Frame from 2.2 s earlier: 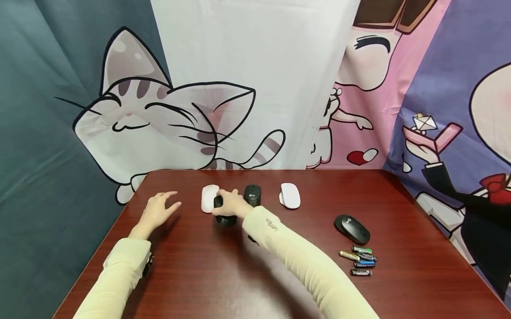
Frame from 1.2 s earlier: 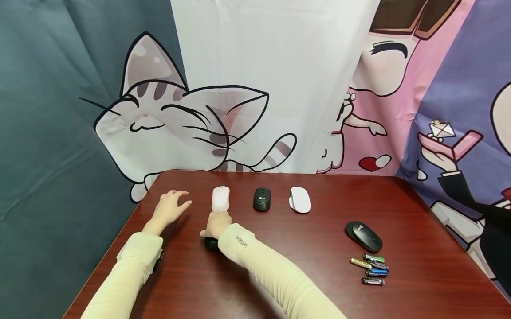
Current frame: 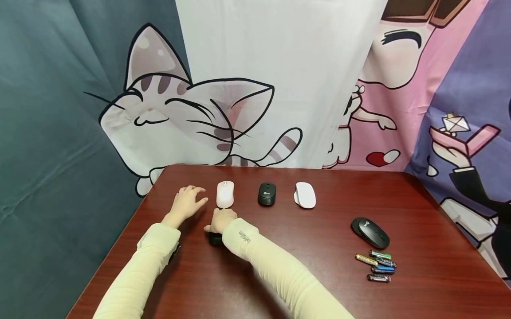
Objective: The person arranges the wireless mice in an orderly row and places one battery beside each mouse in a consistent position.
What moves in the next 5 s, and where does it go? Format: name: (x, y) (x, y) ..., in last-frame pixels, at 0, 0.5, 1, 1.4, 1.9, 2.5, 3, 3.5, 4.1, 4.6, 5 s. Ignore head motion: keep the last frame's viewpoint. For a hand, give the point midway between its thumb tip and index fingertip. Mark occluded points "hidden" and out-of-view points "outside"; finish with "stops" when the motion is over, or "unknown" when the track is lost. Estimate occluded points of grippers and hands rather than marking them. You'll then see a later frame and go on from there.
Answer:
flat black wireless mouse: (370, 232) (370, 232) (370, 232) (370, 232) (370, 232) (370, 232) (370, 232) (370, 232) (370, 232) (370, 232) (383, 235)
left hand: (204, 195) (206, 195) (214, 193) (222, 189) (238, 183) (264, 187) (300, 196) (333, 204) (368, 220) (382, 228) (386, 239)
right hand: (209, 223) (220, 208) (248, 191) (271, 176) (301, 181) (337, 185) (363, 193) (388, 197) (400, 203) (412, 205) (429, 214)

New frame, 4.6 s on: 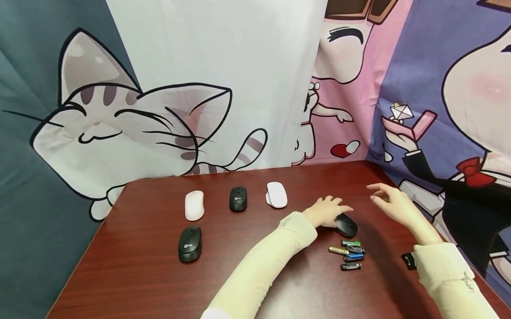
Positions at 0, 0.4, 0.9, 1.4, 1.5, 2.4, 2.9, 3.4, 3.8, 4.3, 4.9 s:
flat black wireless mouse: (344, 224) (346, 225) (347, 227) (342, 222) (343, 222) (323, 225) (301, 222) (267, 217) (245, 221) (237, 231) (236, 235)
left hand: (348, 218) (354, 228) (352, 232) (351, 229) (351, 228) (335, 221) (312, 212) (276, 207) (253, 208) (244, 221) (245, 223)
right hand: (371, 193) (387, 199) (385, 204) (386, 205) (386, 205) (379, 205) (363, 204) (349, 202) (341, 201) stops

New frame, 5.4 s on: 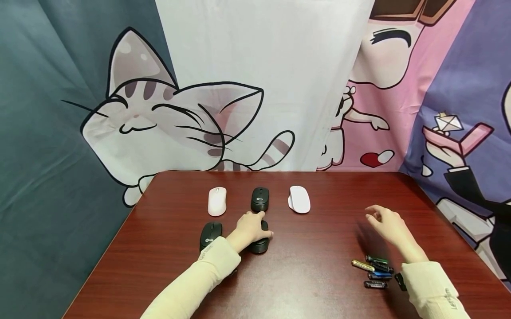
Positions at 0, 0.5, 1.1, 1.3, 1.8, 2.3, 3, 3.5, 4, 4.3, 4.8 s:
left hand: (268, 226) (269, 224) (267, 223) (265, 219) (254, 218) (242, 219) (228, 216) (218, 212) (214, 210) stops
right hand: (367, 216) (366, 215) (366, 217) (364, 218) (361, 220) (358, 222) (348, 234) (348, 257) (355, 265) stops

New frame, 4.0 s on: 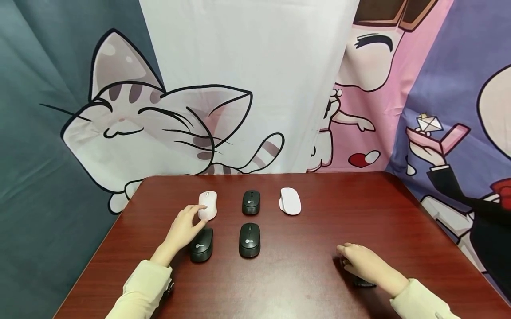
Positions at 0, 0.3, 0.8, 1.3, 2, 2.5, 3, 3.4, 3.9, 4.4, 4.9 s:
gold battery: hidden hidden (348, 261) (347, 259) (343, 255) (331, 245) (315, 228) (299, 214) (283, 200) (267, 195) (253, 192)
left hand: (204, 215) (204, 214) (202, 215) (203, 216) (202, 217) (199, 219) (198, 221) (197, 221) (198, 219) (198, 211) (204, 197)
right hand: (346, 264) (347, 263) (348, 263) (349, 260) (344, 257) (333, 247) (317, 230) (297, 218) (282, 203) (264, 196) (249, 193)

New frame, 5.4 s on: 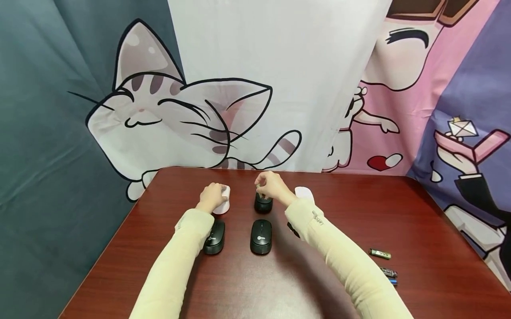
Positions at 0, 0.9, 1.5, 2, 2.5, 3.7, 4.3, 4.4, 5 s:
gold battery: (260, 190) (241, 199) (237, 204) (234, 208) hidden (236, 203) stops
right hand: (256, 189) (237, 195) (234, 199) (234, 202) (232, 199) (237, 189) (262, 194) (267, 194) (288, 196)

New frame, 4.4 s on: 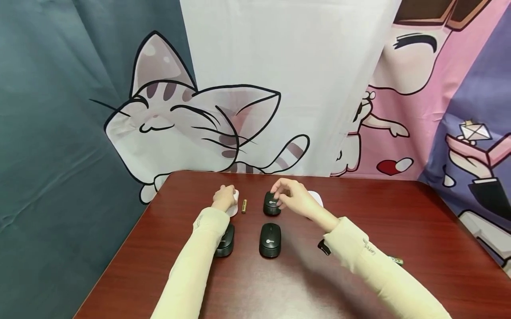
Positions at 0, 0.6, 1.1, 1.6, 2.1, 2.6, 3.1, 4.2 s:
green and black battery: (396, 261) (396, 261) (396, 261) (396, 261) (396, 261) (396, 261) (396, 261) (386, 257)
left hand: (234, 200) (235, 198) (237, 191) (250, 194) (264, 203) (273, 217) (277, 227) (270, 229)
right hand: (275, 196) (297, 199) (326, 198) (351, 206) (372, 215) (383, 228) (393, 240) (384, 259)

